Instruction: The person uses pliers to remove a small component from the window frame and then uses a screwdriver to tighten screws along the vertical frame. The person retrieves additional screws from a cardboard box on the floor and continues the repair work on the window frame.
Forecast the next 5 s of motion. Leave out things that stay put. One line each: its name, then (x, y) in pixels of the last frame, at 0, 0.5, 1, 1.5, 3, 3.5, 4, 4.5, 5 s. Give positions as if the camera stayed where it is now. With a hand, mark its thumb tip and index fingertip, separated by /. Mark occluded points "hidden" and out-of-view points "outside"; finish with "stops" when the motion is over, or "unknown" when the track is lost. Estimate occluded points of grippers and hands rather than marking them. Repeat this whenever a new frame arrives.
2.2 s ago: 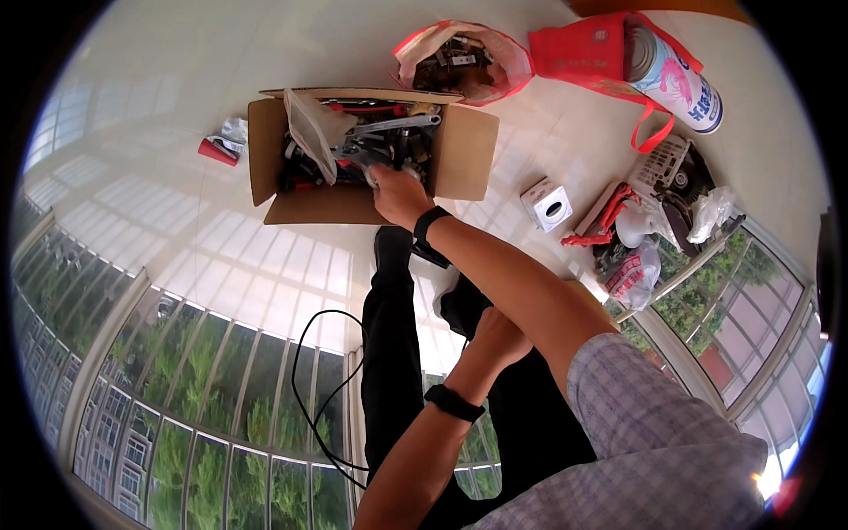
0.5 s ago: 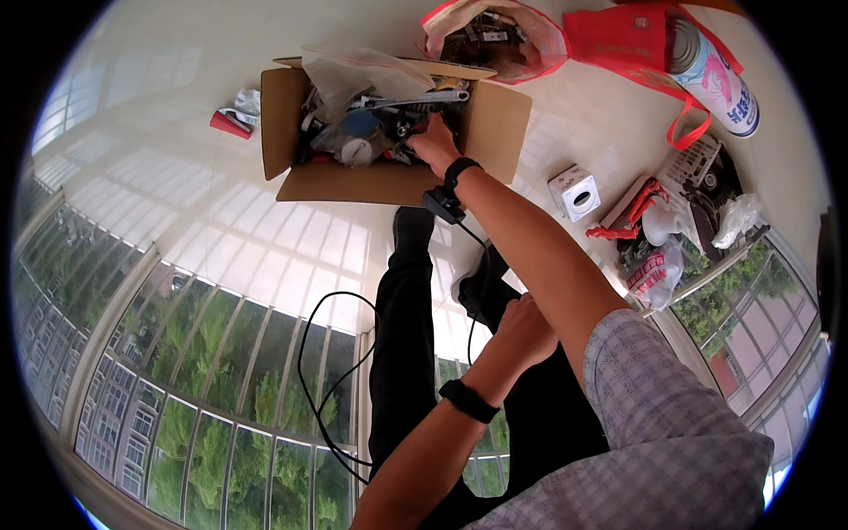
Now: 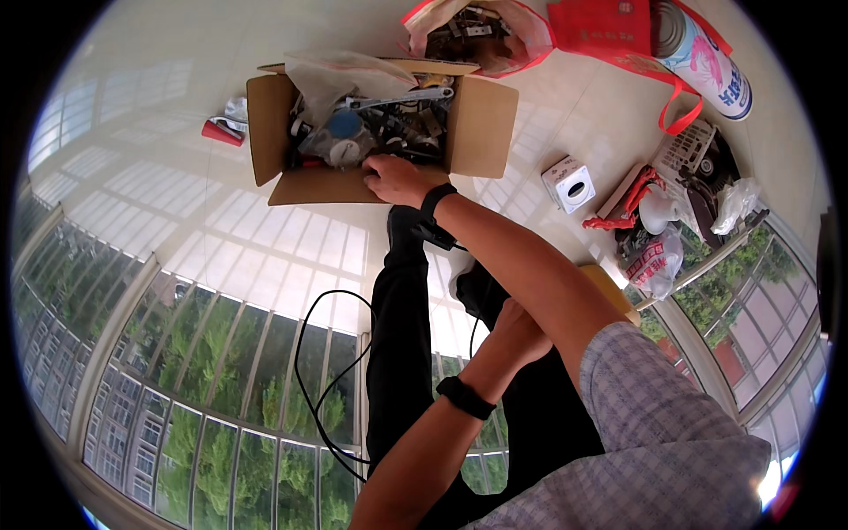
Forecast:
clear plastic bag with blue and white parts: (342, 136) (342, 136) (342, 136) (342, 136) (312, 150) (304, 145) stops
small metal hex key: hidden hidden hidden hidden hidden hidden hidden (473, 168) (654, 450)
left hand: (569, 318)/(565, 303) (555, 317)/(558, 309) (559, 318)/(558, 300) (559, 314)/(550, 302) (568, 312)/(568, 292) (574, 315)/(569, 298) (556, 307)/(558, 295) (519, 320)/(504, 324) (621, 498)/(603, 476)
right hand: (369, 178)/(368, 170) (436, 152)/(436, 135) (420, 158)/(415, 145) (414, 155)/(416, 147) (302, 194)/(320, 197) (422, 135)/(433, 122) (422, 135)/(424, 131) (475, 172)/(469, 170) (652, 468)/(631, 452)

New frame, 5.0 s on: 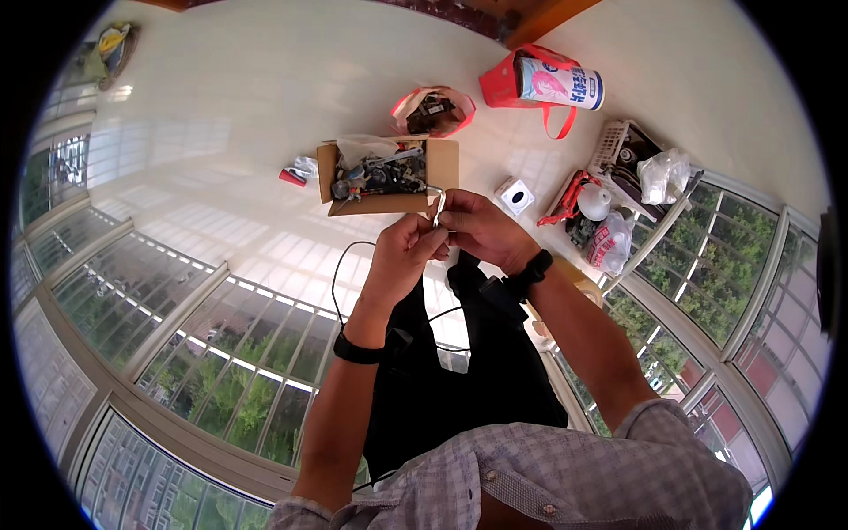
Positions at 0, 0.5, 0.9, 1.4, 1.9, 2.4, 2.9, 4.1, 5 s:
small metal hex key: (439, 208) (447, 251) (445, 265) (442, 279) (441, 291) (460, 305) (521, 343) (624, 397) hidden
left hand: (438, 229)/(440, 234) (445, 265)/(438, 273) (436, 274)/(441, 281) (431, 280)/(434, 293) (433, 284)/(432, 300) (456, 295)/(450, 310) (522, 336)/(515, 345) (625, 389)/(616, 393) (736, 475)/(739, 473)
right hand: (441, 213)/(433, 211) (455, 238)/(447, 232) (457, 246)/(448, 242) (452, 275)/(449, 267) (451, 291)/(450, 294) (468, 305)/(464, 312) (522, 351)/(527, 345) (624, 406)/(626, 403) unknown

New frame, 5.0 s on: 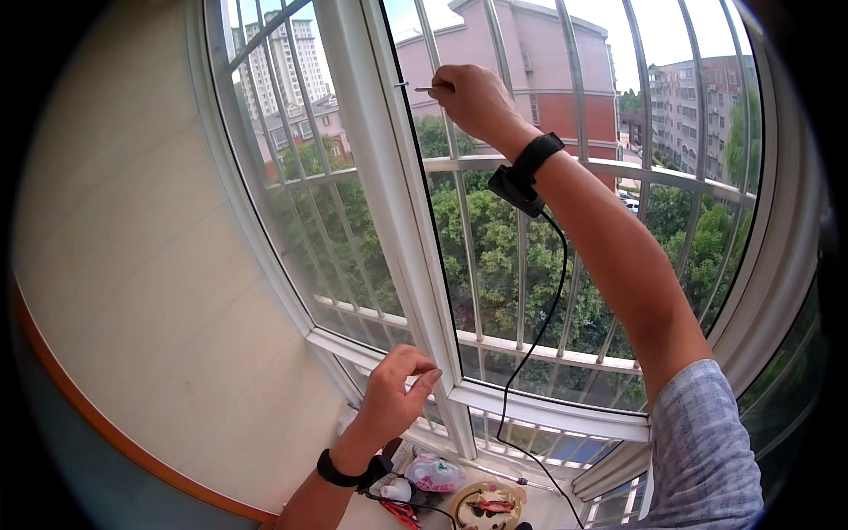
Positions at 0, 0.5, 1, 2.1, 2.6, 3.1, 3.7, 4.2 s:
left hand: (435, 369)/(430, 366) (417, 162)/(423, 141) (403, 155)/(411, 140) (404, 157)/(414, 140) (405, 157)/(413, 142) (406, 156)/(412, 143) (402, 92)/(402, 80) (410, 85)/(412, 81)
right hand: (431, 88)/(437, 86) (430, 83)/(438, 84) (428, 81)/(436, 83) (430, 84)/(435, 81) (427, 81)/(435, 81) (421, 83)/(427, 93) (427, 85)/(431, 87) (416, 76)/(427, 89)

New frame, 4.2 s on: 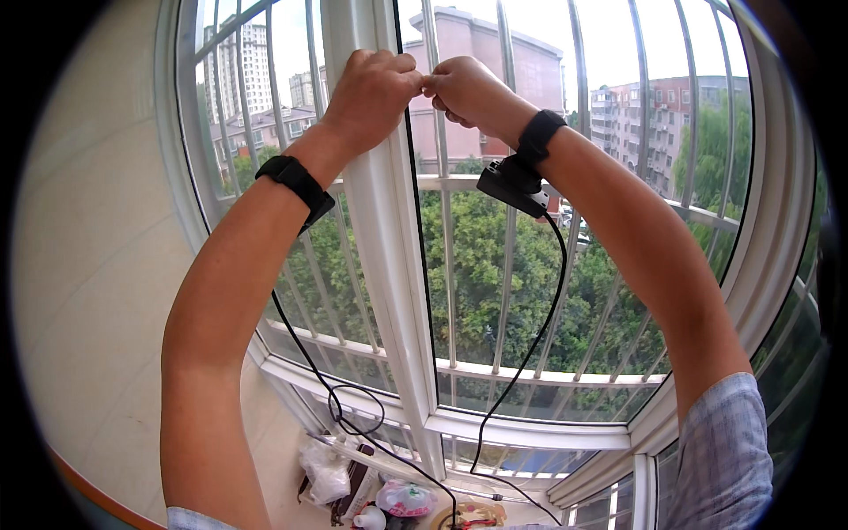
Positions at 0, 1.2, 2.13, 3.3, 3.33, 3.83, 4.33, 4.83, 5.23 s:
right hand: (417, 82)/(426, 97) (425, 88)/(438, 101) (437, 64)/(445, 63) (438, 82)/(443, 77) (438, 81)/(443, 77) (409, 71)/(408, 83) unknown

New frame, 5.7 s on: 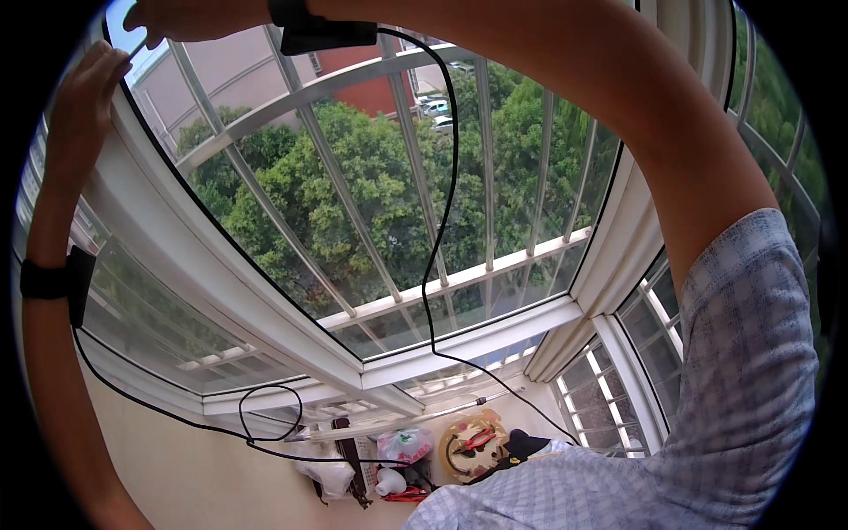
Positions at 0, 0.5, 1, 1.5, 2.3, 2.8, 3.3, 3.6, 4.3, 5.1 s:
right hand: (156, 20)/(151, 27) (152, 32)/(152, 35) (141, 57)/(158, 50) (159, 53)/(160, 47) (169, 44)/(180, 35) (152, 45)/(161, 29) (151, 33)/(152, 30) (144, 42)/(149, 39) (160, 45)/(162, 54) (159, 38)/(154, 39)

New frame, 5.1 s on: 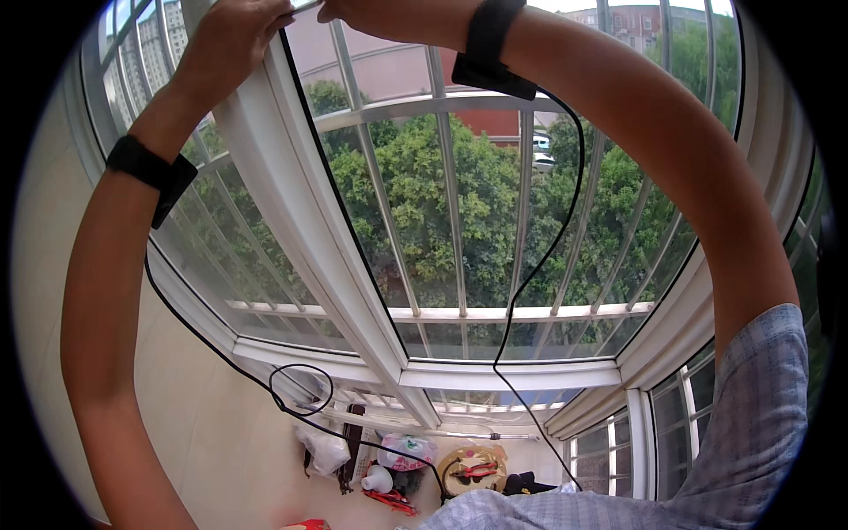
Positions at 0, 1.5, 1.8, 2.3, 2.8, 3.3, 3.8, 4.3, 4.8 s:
left hand: (281, 20)/(281, 15) (292, 16)/(293, 4) (254, 28)/outside (281, 18)/(283, 0) (288, 17)/(289, 10) stops
right hand: outside (305, 6)/(325, 6) (310, 9)/(322, 9) (307, 23)/(323, 27) (296, 14)/(326, 9) (313, 8)/(328, 8) (310, 4)/outside (324, 10)/(335, 7) (320, 13)/outside

